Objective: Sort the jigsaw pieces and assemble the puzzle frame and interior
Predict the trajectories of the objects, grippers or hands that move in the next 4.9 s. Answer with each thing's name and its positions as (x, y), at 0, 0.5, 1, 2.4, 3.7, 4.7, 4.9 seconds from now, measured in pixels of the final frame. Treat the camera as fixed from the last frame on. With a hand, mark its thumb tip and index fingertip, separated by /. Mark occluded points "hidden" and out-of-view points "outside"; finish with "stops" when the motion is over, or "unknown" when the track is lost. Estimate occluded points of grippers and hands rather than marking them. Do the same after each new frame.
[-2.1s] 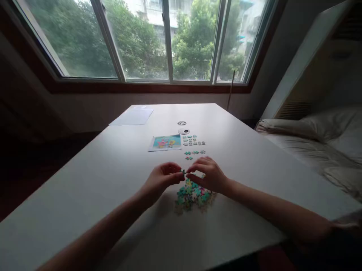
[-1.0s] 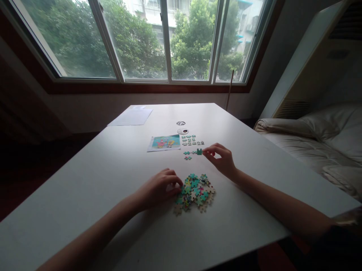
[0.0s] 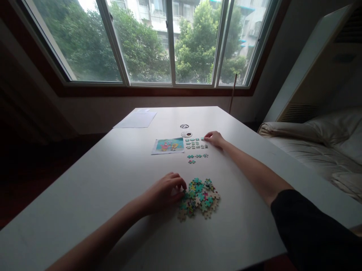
teal jigsaw edge piece: hidden (184, 192) (187, 179) (191, 178) (206, 137) stops
left hand: (182, 193)/(186, 192) (182, 194)/(185, 193) (185, 180)/(182, 182) (192, 184)/(189, 186) (179, 194)/(183, 190) (177, 194)/(182, 190) (177, 195)/(181, 194)
right hand: (204, 139)/(205, 138) (202, 139)/(201, 138) (200, 151)/(198, 151) (195, 186)/(192, 177) (208, 139)/(208, 138) (209, 144)/(207, 142) (207, 155)/(204, 153)

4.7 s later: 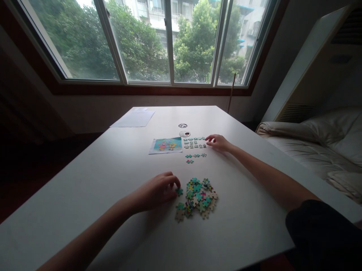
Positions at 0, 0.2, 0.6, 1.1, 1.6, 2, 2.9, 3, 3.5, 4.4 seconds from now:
turquoise jigsaw piece: (180, 192) (180, 192) (180, 196) (189, 183) (195, 172) (206, 158) (211, 155) stops
left hand: (175, 194)/(180, 191) (174, 196)/(178, 194) (171, 198)/(175, 196) (189, 185)/(185, 183) (182, 181)/(182, 181) (179, 184)/(180, 187) (178, 185)/(180, 187) (178, 185)/(180, 187) (178, 186)/(181, 187) (179, 187)/(182, 190)
right hand: (208, 143)/(205, 141) (206, 155)/(203, 153) (200, 180)/(195, 179) (193, 186)/(193, 182) (201, 173)/(201, 172) (212, 161)/(210, 160) (213, 154)/(213, 155) (214, 154)/(214, 155) (213, 155)/(211, 154) (207, 189)/(203, 185)

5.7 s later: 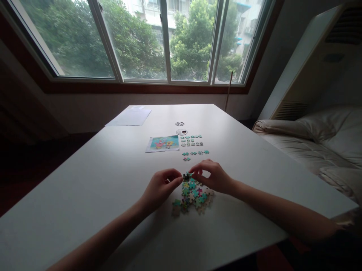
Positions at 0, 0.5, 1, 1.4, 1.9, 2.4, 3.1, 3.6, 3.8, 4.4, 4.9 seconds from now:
dark multicolored jigsaw piece: (187, 177) (187, 177) (198, 160) (200, 155) (200, 154) (206, 145) stops
green jigsaw piece: hidden hidden (200, 178) (200, 178) (200, 178) (200, 178) (200, 178) (200, 178) (200, 178) (198, 172) (185, 179)
left hand: (184, 178)/(183, 183) (185, 179)/(184, 183) (181, 176)/(180, 180) (178, 173)/(177, 176) (178, 172)/(177, 176) (177, 172)/(177, 176) (177, 173)/(177, 176) (181, 177)/(180, 180) (180, 176)/(179, 181) (181, 177)/(179, 181) (184, 181)/(183, 186)
right hand: (192, 177)/(190, 174) (192, 179)/(192, 178) (204, 161)/(203, 162) (206, 157)/(204, 157) (206, 154)/(204, 154) (210, 144)/(209, 144) (206, 143)/(205, 142) (205, 181)/(197, 174) (204, 182)/(199, 177) (201, 173)/(200, 172) (186, 180)/(187, 178)

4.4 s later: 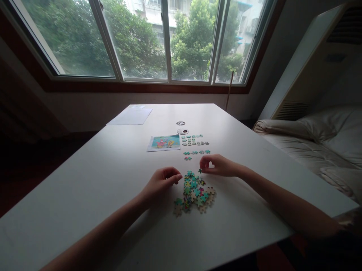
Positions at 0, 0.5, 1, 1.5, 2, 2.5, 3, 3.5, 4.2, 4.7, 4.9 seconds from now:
green jigsaw piece: (200, 171) (187, 178) (185, 175) (190, 167) (204, 147) (204, 147) (198, 157) (191, 161) (189, 163) stops
left hand: (183, 175)/(181, 180) (186, 180)/(185, 184) (184, 175)/(183, 180) (183, 174)/(182, 179) (181, 177)/(180, 182) (181, 177)/(181, 181) (182, 177)/(181, 181) (182, 176)/(181, 180) (181, 176)/(181, 181) (182, 179)/(186, 175) (182, 181)/(188, 176)
right hand: (203, 172)/(202, 171) (188, 179)/(189, 177) (190, 176)/(191, 174) (196, 168)/(195, 168) (210, 149)/(208, 149) (210, 149)/(208, 150) (201, 158)/(201, 158) (196, 162)/(195, 162) (196, 165)/(191, 166) (198, 179)/(192, 174) (196, 182)/(189, 179)

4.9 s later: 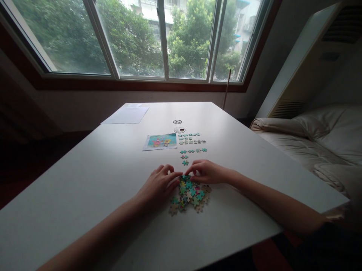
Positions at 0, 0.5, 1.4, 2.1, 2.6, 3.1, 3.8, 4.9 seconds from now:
green and teal jigsaw piece: (186, 177) (184, 182) (183, 173) (196, 151) (193, 158) (193, 161) stops
green patterned jigsaw piece: hidden hidden hidden (197, 183) (197, 183) (197, 183) (196, 183) (184, 179)
left hand: (178, 180)/(184, 175) (179, 181)/(181, 184) (181, 174)/(181, 178) (174, 177)/(177, 180) (175, 177)/(177, 180) (175, 177)/(177, 181) (175, 177)/(177, 181) (182, 180)/(181, 185)
right hand: (192, 180)/(185, 177) (190, 184)/(185, 182) (188, 174)/(187, 173) (203, 152)/(202, 152) (199, 158)/(198, 158) (198, 162)/(198, 161) (199, 186)/(196, 181) (185, 181)/(188, 178)

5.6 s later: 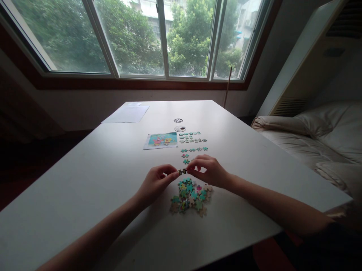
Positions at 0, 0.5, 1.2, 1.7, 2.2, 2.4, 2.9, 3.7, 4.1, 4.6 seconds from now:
green patterned jigsaw piece: (183, 172) (193, 152) (201, 156) (202, 159) (203, 160) (203, 159) (203, 159) hidden hidden hidden
pale multicolored jigsaw piece: (208, 187) (208, 187) (208, 187) (208, 187) (208, 187) (208, 187) (206, 187) (186, 178) (182, 171) (185, 168)
left hand: (181, 173)/(179, 178) (178, 173)/(177, 177) (176, 172)/(174, 177) (176, 173)/(175, 177) (176, 173)/(175, 178) (176, 173)/(175, 177) (176, 173)/(175, 178) (185, 179)/(184, 184) (180, 173)/(179, 177) (179, 173)/(180, 174)
right hand: (188, 172)/(188, 171) (200, 154)/(199, 154) (206, 156)/(205, 156) (205, 161)/(204, 159) (205, 164)/(204, 161) (213, 190)/(207, 181) (211, 191)/(207, 186) (189, 177)/(192, 179) (189, 176)/(190, 172) (193, 169)/(191, 168)

